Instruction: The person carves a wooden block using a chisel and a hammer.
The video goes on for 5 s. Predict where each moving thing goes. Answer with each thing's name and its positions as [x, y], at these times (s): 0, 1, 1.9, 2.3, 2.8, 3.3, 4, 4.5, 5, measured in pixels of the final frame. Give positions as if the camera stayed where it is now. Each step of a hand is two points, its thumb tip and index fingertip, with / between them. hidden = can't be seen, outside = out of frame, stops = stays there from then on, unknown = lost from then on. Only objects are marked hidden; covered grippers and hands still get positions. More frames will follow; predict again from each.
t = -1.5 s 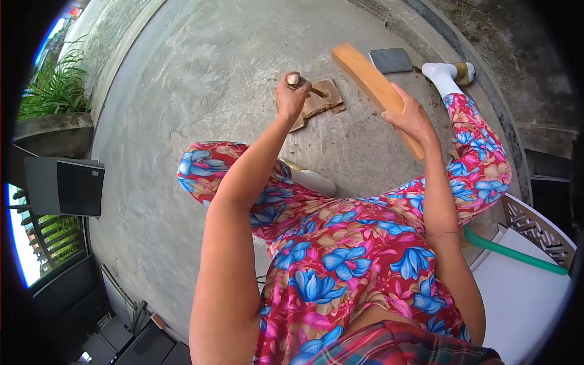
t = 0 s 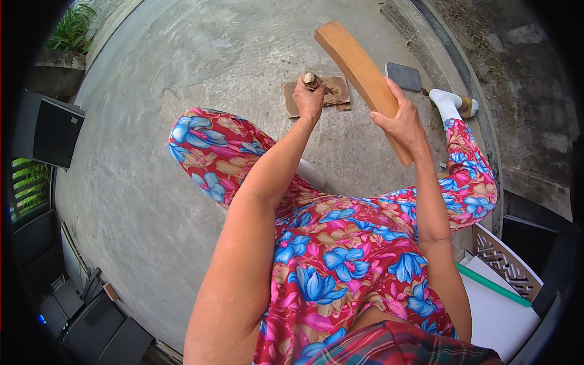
long wooden beam mallet: [370, 86] [327, 83] [381, 98] [335, 75] [341, 103] [397, 88] [338, 116] [326, 120] [324, 115]
left hand: [323, 84]/[314, 80] [323, 80]/[315, 79] [323, 81]/[313, 80] [318, 85]/[309, 82] [313, 86]/[310, 85] [322, 85]/[313, 86] [326, 94]/[321, 94] stops
right hand: [374, 115]/[386, 78] [345, 107]/[336, 68] [375, 107]/[388, 93] [353, 110]/[354, 65] [354, 122]/[350, 86] [391, 106]/[407, 84] [351, 144]/[350, 106] [343, 150]/[344, 110] [344, 145]/[348, 107]

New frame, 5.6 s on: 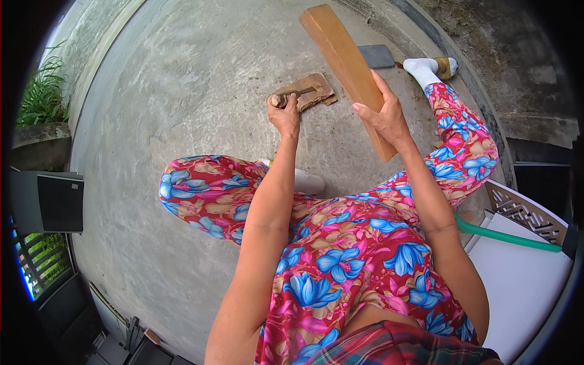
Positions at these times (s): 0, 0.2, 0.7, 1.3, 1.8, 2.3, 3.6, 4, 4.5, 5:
long wooden beam mallet: [354, 76] [345, 73] [289, 116] [363, 83] [356, 111] [359, 119] [368, 129] [368, 131] [393, 124] [360, 130]
wooden-handled chisel: [286, 98] [284, 95] [295, 94] [290, 93] [298, 89] [337, 111] [333, 101] [334, 103] [334, 102] [322, 99]
left hand: [292, 95]/[283, 96] [291, 92]/[281, 94] [296, 99]/[291, 98] [297, 90]/[287, 86] [306, 93]/[297, 81] [336, 116]/[341, 101] [346, 105]/[341, 93] [345, 105]/[341, 97] [342, 106]/[345, 97] [338, 105]/[339, 96]
right hand: [353, 108]/[366, 71] [351, 107]/[364, 66] [318, 142]/[307, 103] [359, 106]/[371, 79] [351, 125]/[365, 106] [352, 132]/[360, 115] [364, 150]/[373, 130] [362, 150]/[371, 131] [376, 147]/[391, 127] [362, 146]/[372, 128]

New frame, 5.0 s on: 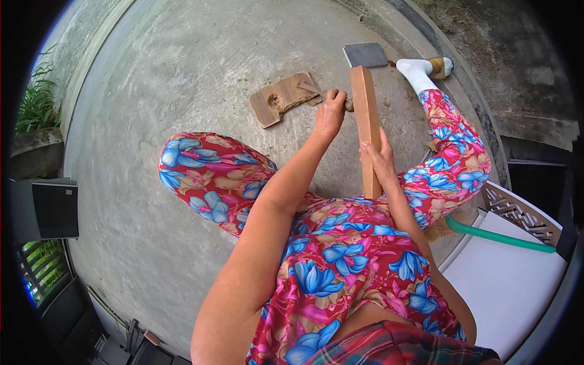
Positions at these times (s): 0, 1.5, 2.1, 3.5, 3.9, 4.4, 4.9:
long wooden beam mallet: [368, 128] [365, 124] [386, 116] [378, 115] stops
wooden-handled chisel: [330, 99] [327, 93] [324, 90] [325, 89] [326, 92] [325, 92] [324, 87]
left hand: [345, 105]/[347, 97] [342, 96]/[342, 86] [337, 95]/[337, 85] [336, 93]/[337, 81] [336, 95]/[338, 86] [338, 96]/[340, 85] [337, 93]/[337, 78]

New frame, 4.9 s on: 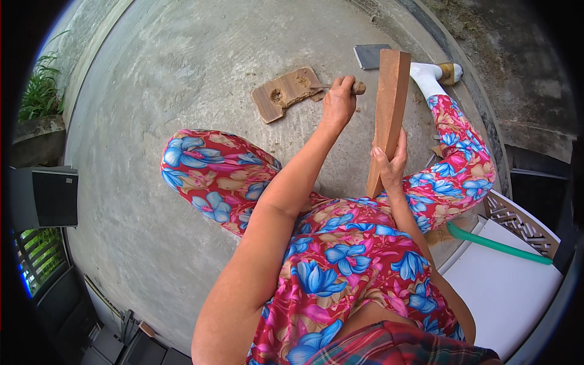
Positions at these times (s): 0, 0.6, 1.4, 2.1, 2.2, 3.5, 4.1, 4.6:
long wooden beam mallet: [388, 120] [386, 120] [372, 124] [371, 127] [372, 128] [379, 122] [355, 120] [351, 126]
wooden-handled chisel: [339, 88] [339, 88] [335, 89] [335, 93] [335, 94] [337, 93] [283, 77] [288, 83]
carved wooden block: [287, 92] [287, 92] [287, 92] [287, 92] [287, 92] [287, 92] [309, 84] [315, 91]
left hand: [351, 94]/[353, 79] [352, 94]/[353, 80] [350, 93]/[353, 83] [348, 97]/[352, 87] [348, 97]/[352, 88] [348, 101]/[348, 91] [289, 80]/[284, 71] [294, 87]/[290, 80]
right hand: [375, 149]/[392, 126] [375, 149]/[391, 126] [368, 148]/[385, 126] [368, 151]/[381, 129] [365, 152]/[379, 130] [374, 131]/[378, 123] [348, 128]/[367, 109] [347, 139]/[358, 121]

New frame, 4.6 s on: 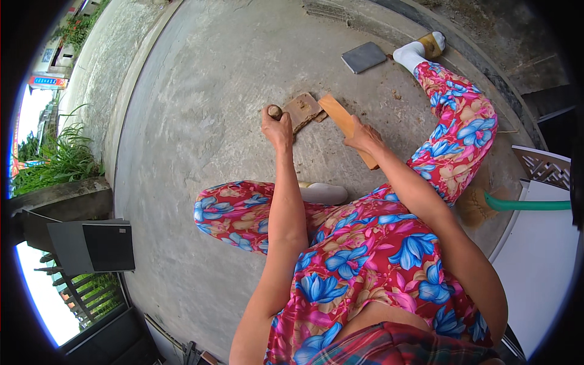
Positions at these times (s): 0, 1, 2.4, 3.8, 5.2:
long wooden beam mallet: [349, 128] [360, 125] [365, 117] [364, 125] [374, 110]
wooden-handled chisel: [276, 113] [292, 112] [328, 112] [324, 113] [325, 107]
carved wooden block: [300, 111] [303, 125] [280, 133] stops
left hand: [282, 114]/[276, 109] [300, 108]/[292, 108] [342, 112]/[334, 104] [342, 109]/[335, 104] [338, 102]/[332, 98]
right hand: [349, 142]/[355, 120] [359, 138]/[367, 110] [362, 149]/[373, 117] [363, 150]/[373, 121] [370, 143]/[381, 112]

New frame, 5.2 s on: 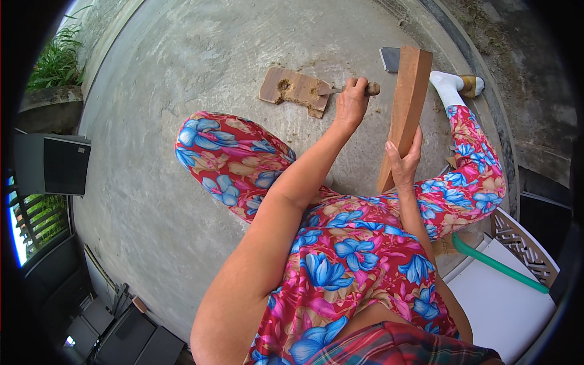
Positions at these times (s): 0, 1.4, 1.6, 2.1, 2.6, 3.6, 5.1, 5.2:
long wooden beam mallet: [404, 117] [383, 124] [406, 118] [385, 124] [391, 118] [362, 127] [412, 103] [419, 101]
wooden-handled chisel: [352, 89] [346, 94] [352, 93] [349, 94] [341, 81] [329, 75] [351, 92] [351, 91]
carved wooden block: [296, 89] [296, 89] [296, 89] [296, 89] [296, 89] [320, 75] [312, 80] [312, 80]
left hand: [368, 91]/[365, 85] [365, 96]/[365, 91] [367, 95]/[366, 90] [367, 97]/[366, 92] [353, 87]/[348, 74] [335, 78]/[333, 65] [368, 98]/[362, 88] [368, 97]/[363, 87]
right hand: [387, 143]/[407, 122] [376, 147]/[394, 124] [389, 144]/[409, 122] [382, 143]/[399, 123] [383, 131]/[394, 116] [356, 134]/[364, 123] [404, 131]/[415, 106] [405, 132]/[416, 107]

